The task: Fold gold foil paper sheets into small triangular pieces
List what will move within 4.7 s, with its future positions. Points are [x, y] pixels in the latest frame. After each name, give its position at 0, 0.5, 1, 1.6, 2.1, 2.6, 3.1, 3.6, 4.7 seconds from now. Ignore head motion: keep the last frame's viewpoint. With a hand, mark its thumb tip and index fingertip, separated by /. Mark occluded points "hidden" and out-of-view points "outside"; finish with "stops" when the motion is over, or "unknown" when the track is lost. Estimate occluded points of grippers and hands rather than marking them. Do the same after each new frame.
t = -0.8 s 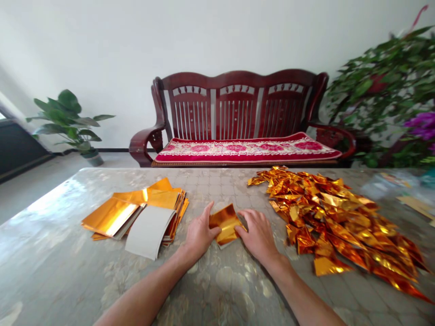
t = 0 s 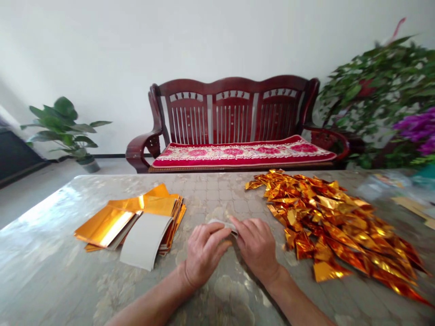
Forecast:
gold foil paper sheet: [225, 226] [229, 223] [230, 223] [231, 224] [230, 225] [230, 224] [230, 224] [229, 223] [234, 229]
left hand: [225, 239]/[228, 229] [214, 228]/[220, 228] [223, 234]/[221, 241] [221, 232]/[219, 236] [221, 229]/[217, 234] [221, 230]/[215, 233] [225, 235]/[230, 233] [224, 248]/[231, 238] [211, 233]/[220, 221]
right hand: [238, 230]/[231, 218] [239, 229]/[237, 231] [237, 235]/[235, 237] [241, 232]/[241, 236] [241, 230]/[243, 234] [246, 228]/[246, 231] [245, 228]/[245, 229] [238, 242]/[230, 234] [240, 253]/[236, 252]

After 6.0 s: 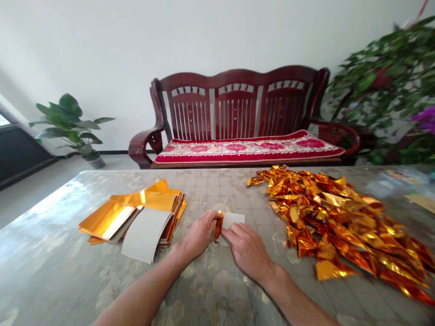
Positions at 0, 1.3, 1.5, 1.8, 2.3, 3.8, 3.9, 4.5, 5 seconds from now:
gold foil paper sheet: [228, 224] [235, 227] [235, 227] [236, 228] [235, 224] [232, 222] stops
left hand: [214, 220]/[222, 220] [219, 230]/[228, 229] [232, 248]/[230, 233] [228, 239]/[230, 235] [227, 234]/[228, 236] [221, 222]/[221, 224] [221, 222]/[220, 224] [220, 222]/[219, 223] [219, 219]/[219, 219]
right hand: [229, 238]/[221, 237] [255, 240]/[240, 227] [245, 229]/[243, 231] [253, 235]/[241, 230] [247, 228]/[245, 234] [243, 216]/[243, 220] stops

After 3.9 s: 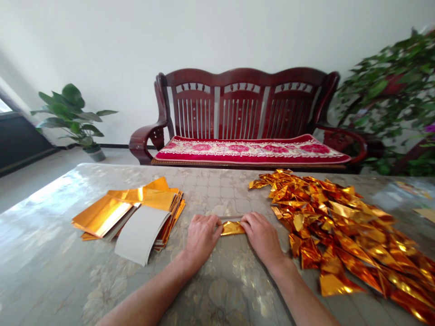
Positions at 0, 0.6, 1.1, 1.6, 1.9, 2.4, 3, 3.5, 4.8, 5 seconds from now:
left hand: [220, 226]/[219, 227] [219, 225]/[218, 226] [219, 223]/[218, 222] [218, 224]/[215, 222] [217, 224]/[217, 220] [229, 237]/[236, 231] [234, 252]/[238, 231] [239, 259]/[240, 230] [225, 264]/[226, 236] [223, 251]/[229, 236]
right hand: [243, 221]/[243, 225] [243, 221]/[243, 224] [243, 221]/[244, 225] [244, 220]/[244, 224] [245, 221]/[244, 224] [245, 221]/[244, 224] [247, 219]/[247, 221] [247, 230]/[238, 226] [241, 240]/[240, 219] [242, 235]/[237, 222]

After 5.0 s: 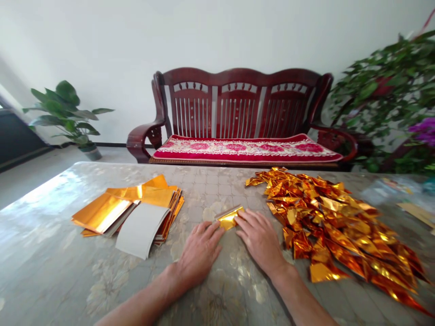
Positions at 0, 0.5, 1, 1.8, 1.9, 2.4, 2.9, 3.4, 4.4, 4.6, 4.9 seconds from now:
left hand: [221, 243]/[227, 230] [215, 231]/[226, 225] [217, 226]/[223, 228] [219, 224]/[222, 227] [221, 223]/[222, 227] [214, 221]/[223, 220] [215, 221]/[221, 222] [215, 220]/[219, 223] [217, 217]/[216, 223] stops
right hand: [239, 229]/[234, 217] [232, 226]/[233, 233] [230, 227]/[230, 230] [229, 223]/[230, 227] [232, 222]/[231, 226] [230, 220]/[230, 222] [230, 216]/[232, 221] stops

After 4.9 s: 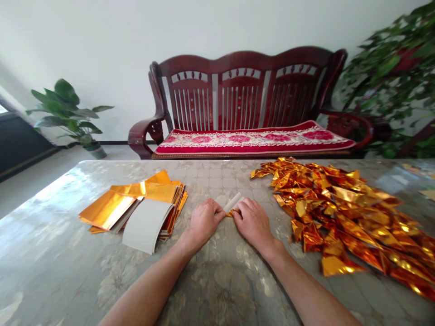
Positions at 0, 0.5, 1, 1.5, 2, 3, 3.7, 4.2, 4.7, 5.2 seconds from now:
gold foil paper sheet: [230, 206] [231, 207] [231, 206] [231, 207] [233, 205] [238, 214] [240, 217] [239, 221] stops
left hand: [222, 211]/[220, 217] [222, 212]/[220, 216] [222, 212]/[221, 216] [224, 213]/[222, 211] [232, 216]/[235, 214] [240, 231]/[239, 228] [241, 230]/[242, 218] [239, 232]/[239, 217] stops
right hand: [237, 210]/[238, 215] [236, 210]/[238, 215] [236, 209]/[238, 215] [236, 209]/[239, 211] [237, 208]/[241, 211] [246, 205]/[249, 205] [244, 208]/[242, 207] [243, 210]/[239, 210] [241, 212]/[238, 215] [242, 213]/[241, 218]

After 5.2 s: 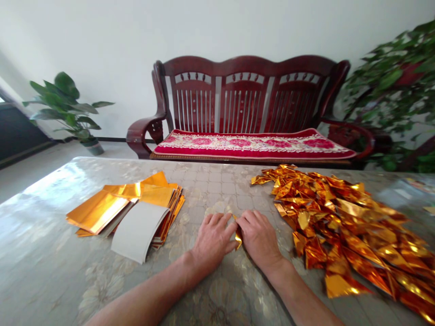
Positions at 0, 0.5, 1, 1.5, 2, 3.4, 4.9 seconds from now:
left hand: [236, 242]/[237, 226] [237, 243]/[237, 225] [237, 243]/[237, 224] [238, 242]/[237, 224] [237, 242]/[235, 218] [237, 239]/[236, 217] [231, 241]/[233, 240]
right hand: [241, 222]/[239, 228] [240, 221]/[237, 224] [238, 223]/[235, 220] [238, 223]/[234, 218] [237, 223]/[235, 221] [247, 226]/[244, 232] [250, 233]/[240, 239]

